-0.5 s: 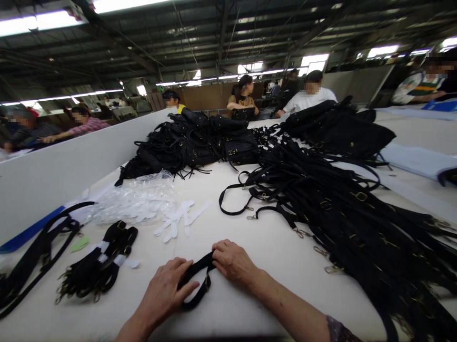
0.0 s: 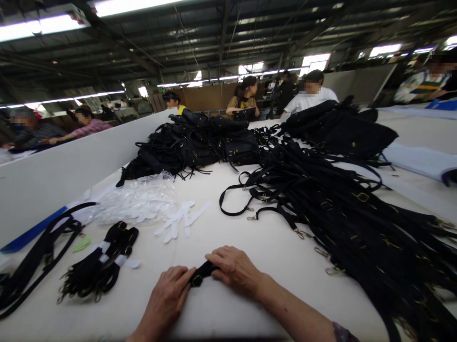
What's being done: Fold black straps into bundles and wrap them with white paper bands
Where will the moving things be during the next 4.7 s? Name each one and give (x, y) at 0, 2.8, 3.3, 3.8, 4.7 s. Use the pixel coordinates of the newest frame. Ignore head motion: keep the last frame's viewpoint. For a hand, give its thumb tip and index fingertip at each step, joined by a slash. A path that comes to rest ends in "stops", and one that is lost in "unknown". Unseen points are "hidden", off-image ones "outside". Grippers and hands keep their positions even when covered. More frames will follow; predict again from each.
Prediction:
black strap with metal clasps: (202, 273) hidden (202, 258) (210, 257) (209, 259)
white paper band: (199, 212) (201, 241) (215, 228) (215, 239) (213, 268)
right hand: (213, 275)/(208, 261) (212, 247)/(212, 244) (221, 236)/(215, 233) unknown

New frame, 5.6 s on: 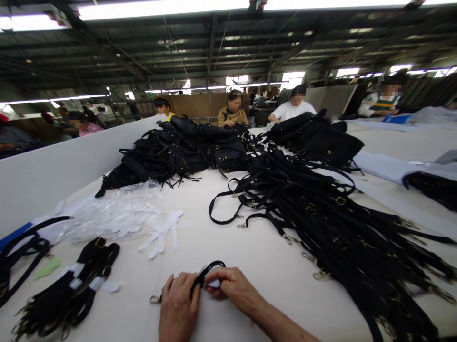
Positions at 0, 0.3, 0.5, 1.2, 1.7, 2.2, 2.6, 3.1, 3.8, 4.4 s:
black strap with metal clasps: (202, 276) (199, 276) (196, 280) (196, 288) stops
white paper band: (211, 281) (204, 277) (203, 280) (196, 276) (198, 277) (197, 277) (197, 279) (196, 280) (194, 276) (195, 281)
left hand: (195, 284)/(202, 276) (195, 283)/(201, 276) (194, 283)/(201, 277) (190, 283)/(196, 274) (191, 282)/(195, 276) (189, 280)/(190, 273) (189, 280)/(190, 277) (190, 282)/(191, 281) (191, 282)/(192, 284) (197, 294)/(195, 280)
right hand: (219, 290)/(204, 285) (210, 277)/(200, 277) (204, 274)/(195, 275) (201, 277)/(193, 276) (202, 276)/(198, 275) (200, 279)/(197, 255) (200, 278)/(194, 252) (199, 279)/(193, 254) (197, 276)/(188, 271) (197, 280)/(194, 281)

